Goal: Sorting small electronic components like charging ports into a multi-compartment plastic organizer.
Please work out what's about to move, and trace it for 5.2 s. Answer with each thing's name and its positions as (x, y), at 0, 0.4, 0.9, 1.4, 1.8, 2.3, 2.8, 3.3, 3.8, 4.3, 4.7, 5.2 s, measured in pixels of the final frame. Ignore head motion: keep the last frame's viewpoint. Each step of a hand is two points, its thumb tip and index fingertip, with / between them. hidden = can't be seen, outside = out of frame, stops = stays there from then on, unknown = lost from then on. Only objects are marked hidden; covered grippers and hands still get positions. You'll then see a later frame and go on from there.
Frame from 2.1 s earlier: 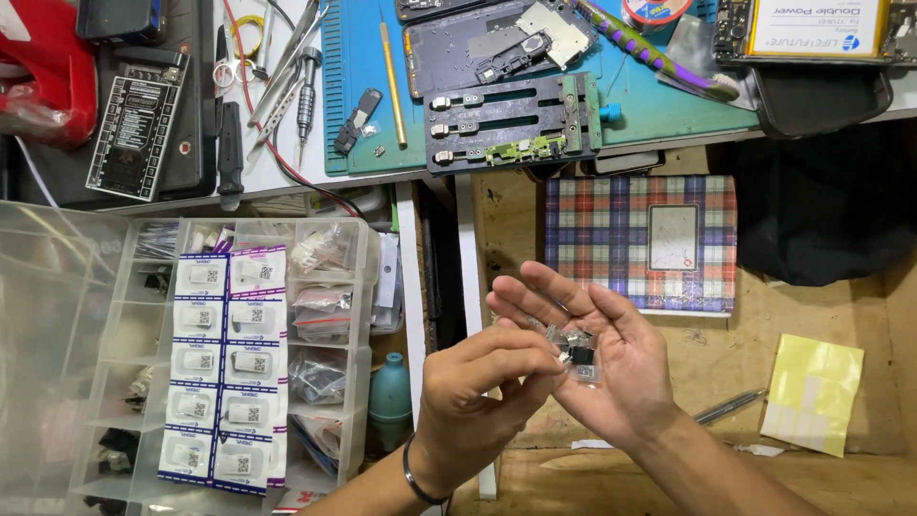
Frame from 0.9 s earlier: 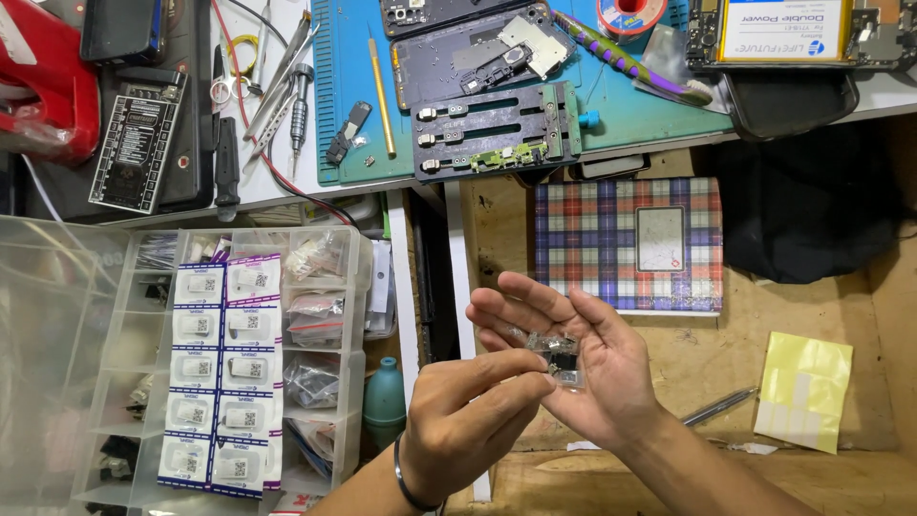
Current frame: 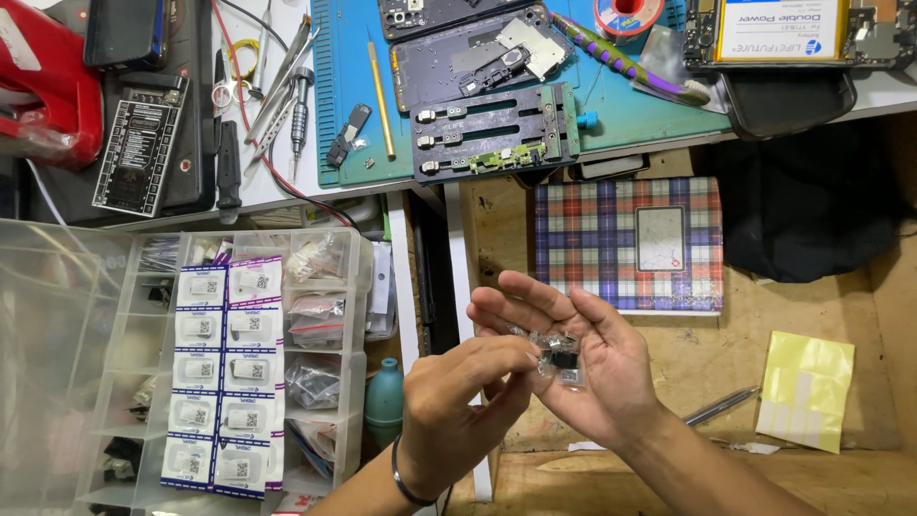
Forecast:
bunch of small charging ports in clear packets: (559, 357) (556, 357) (557, 355) (559, 355) (563, 345) (574, 340) (577, 341) (573, 342) (567, 348) (563, 340) stops
left hand: (531, 364)/(531, 366) (518, 348)/(493, 302) (519, 350)/(508, 304) (530, 352)/(533, 346) (487, 320)/(493, 306) (352, 150)/(358, 151) (358, 117)/(364, 107) (362, 150)/(363, 138) (475, 276)/(480, 266) (535, 336)/(541, 317) (537, 333)/(543, 315) (522, 334)/(519, 322)
right hand: (573, 285)/(501, 281) (571, 286)/(505, 278) (571, 286)/(504, 279) (572, 284)/(502, 280) (576, 277)/(512, 267) (594, 272)/(527, 259) (599, 271)/(528, 259) (594, 275)/(525, 264) (590, 276)/(516, 265) (581, 275)/(515, 263) (580, 277)/(517, 265) (587, 275)/(517, 263)

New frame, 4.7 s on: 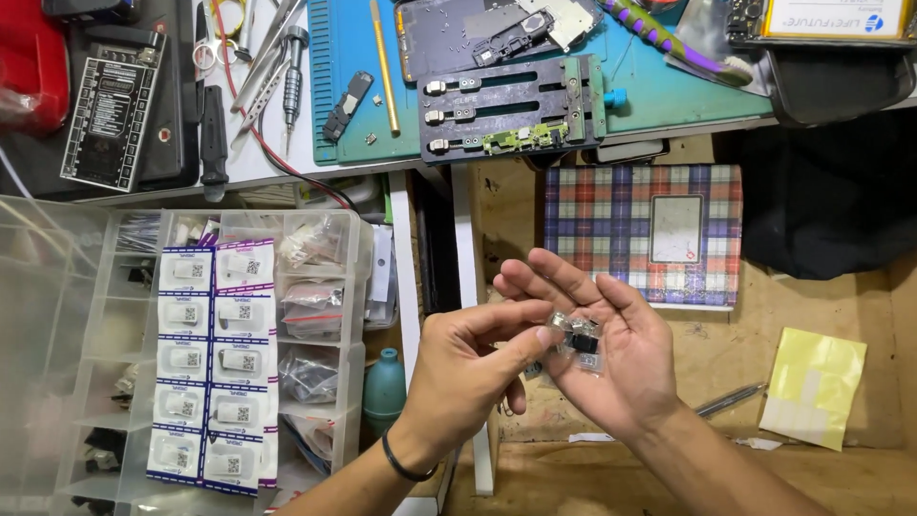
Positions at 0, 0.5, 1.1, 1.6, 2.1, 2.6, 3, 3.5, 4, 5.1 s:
tiny silver charging port: (377, 99) (377, 99) (377, 99) (377, 99) (377, 99) (430, 177) (474, 242) (533, 327) (542, 342) (536, 343)
left hand: (554, 336)/(558, 315) (541, 339)/(539, 328) (548, 337)/(558, 335) (541, 328)/(543, 322) (533, 336)/(545, 321) (369, 120)/(369, 101) (377, 104)/(375, 102) (522, 332)/(528, 317) (551, 363)/(541, 337) (549, 363)/(533, 348)
right hand: (601, 275)/(530, 258) (609, 272)/(531, 256) (610, 275)/(529, 261) (609, 274)/(524, 263) (573, 290)/(516, 272) (586, 275)/(553, 297) (597, 266)/(604, 328) (557, 290)/(514, 309) (554, 295)/(514, 317) (553, 294)/(517, 320)

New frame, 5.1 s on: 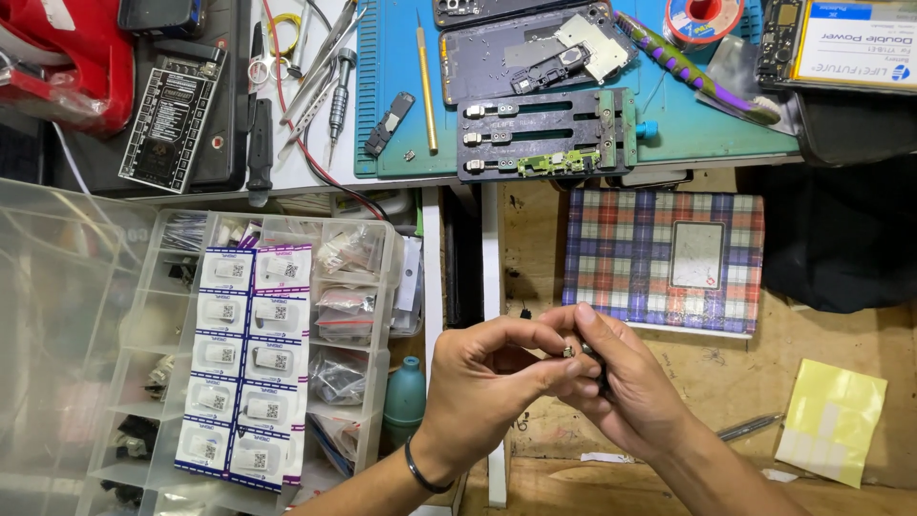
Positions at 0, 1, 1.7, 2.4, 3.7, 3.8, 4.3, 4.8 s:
bunch of small charging ports in clear packets: hidden hidden hidden hidden (620, 341) (640, 342) (664, 309) (694, 296)
tiny silver charging port: (567, 350) (568, 350) (560, 338) (551, 338) (419, 122) (412, 111) stops
left hand: (580, 370)/(565, 355) (580, 369)/(562, 354) (570, 355)/(553, 343) (565, 348)/(545, 343) (413, 104)/(406, 103) (410, 88)/(406, 91) (554, 346)/(551, 355) (597, 328)/(592, 342)
right hand: (581, 307)/(544, 329) (581, 307)/(542, 330) (586, 304)/(543, 316) (579, 316)/(549, 337) (647, 275)/(574, 250) (666, 273)/(591, 248) (694, 263)/(650, 211) (736, 252)/(693, 197)

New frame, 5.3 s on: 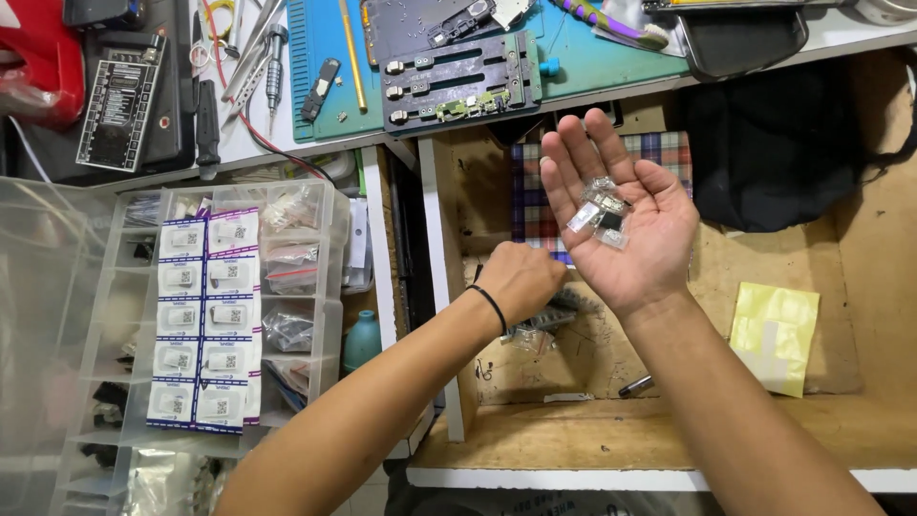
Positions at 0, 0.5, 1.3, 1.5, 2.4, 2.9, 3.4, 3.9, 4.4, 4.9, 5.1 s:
bunch of small charging ports in clear packets: (600, 212) (606, 210) (562, 246) (548, 249) (591, 248) (580, 244) (585, 246) (587, 244) (590, 243) (576, 250) (550, 261)
left hand: (542, 271)/(545, 288) (545, 278)/(541, 287) (510, 281)/(487, 286) (530, 291)/(529, 256) (192, 245)/(192, 274) (159, 271)/(186, 303) (133, 314)/(162, 316) (162, 319)/(162, 325) (191, 323)/(190, 319) (103, 282)/(120, 268) (273, 276)/(247, 226)
right hand: (634, 163)/(590, 116) (641, 161)/(595, 115) (600, 180)/(521, 152) (587, 184)/(500, 162) (602, 189)/(573, 160) (598, 194)/(562, 162) (601, 193)/(569, 162) (602, 191)/(570, 163) (615, 189)/(575, 160) (592, 192)/(553, 169) (567, 202)/(519, 178)

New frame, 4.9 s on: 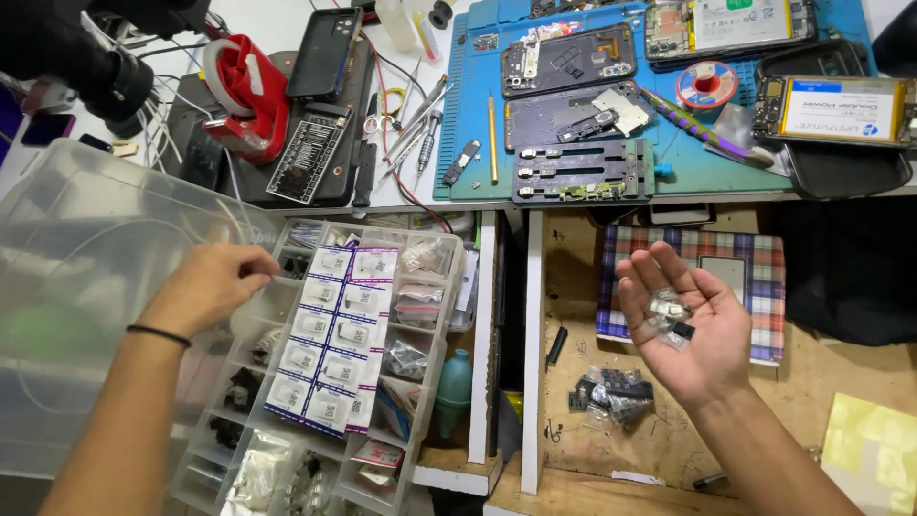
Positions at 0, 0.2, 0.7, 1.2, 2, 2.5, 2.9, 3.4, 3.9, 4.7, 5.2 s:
bunch of small charging ports in clear packets: (669, 320) (644, 325) (629, 337) (628, 338) (633, 330) (641, 325) (642, 324) (642, 325) (642, 330) stops
left hand: (273, 281)/(284, 273) (424, 295)/(417, 254) (615, 338)/(601, 291) (618, 334)/(603, 295) (631, 348)/(624, 319) (648, 372)/(674, 360) (656, 381)/(641, 332) (658, 385)/(643, 328) (652, 379)/(633, 388) (651, 374)/(651, 380) (655, 374)/(643, 386)
right hand: (690, 271)/(656, 246) (666, 276)/(624, 250) (648, 287)/(589, 264) (646, 285)/(586, 266) (653, 283)/(595, 261) (665, 277)/(611, 250) (667, 280)/(609, 251) (668, 277)/(611, 250) (670, 277)/(606, 254) (677, 278)/(597, 260) (675, 278)/(600, 259)

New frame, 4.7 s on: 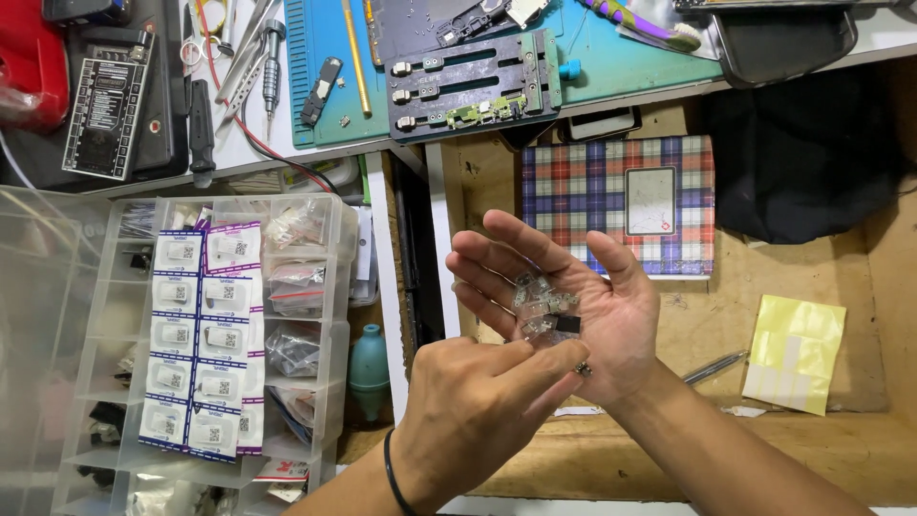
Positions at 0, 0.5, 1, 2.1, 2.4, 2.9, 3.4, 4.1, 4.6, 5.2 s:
bunch of small charging ports in clear packets: (547, 310) (549, 307) (549, 306) (550, 308) (549, 308) (551, 303) (551, 302) (551, 310) (550, 304) (634, 242)
left hand: (570, 355)/(569, 365) (573, 356)/(561, 372) (581, 363)/(567, 360) (567, 349)/(554, 362) (556, 347)/(545, 365) (558, 351)/(552, 343) (544, 355)/(530, 361) (544, 339)/(543, 360) (555, 344)/(552, 352) (545, 356)/(530, 356)
right hand: (591, 233)/(490, 221) (590, 230)/(495, 218) (590, 227)/(495, 217) (593, 224)/(497, 215) (594, 224)/(497, 214) (594, 226)/(503, 210) (601, 223)/(501, 213) (611, 227)/(491, 222) (609, 225)/(492, 218) (647, 173)/(638, 219)

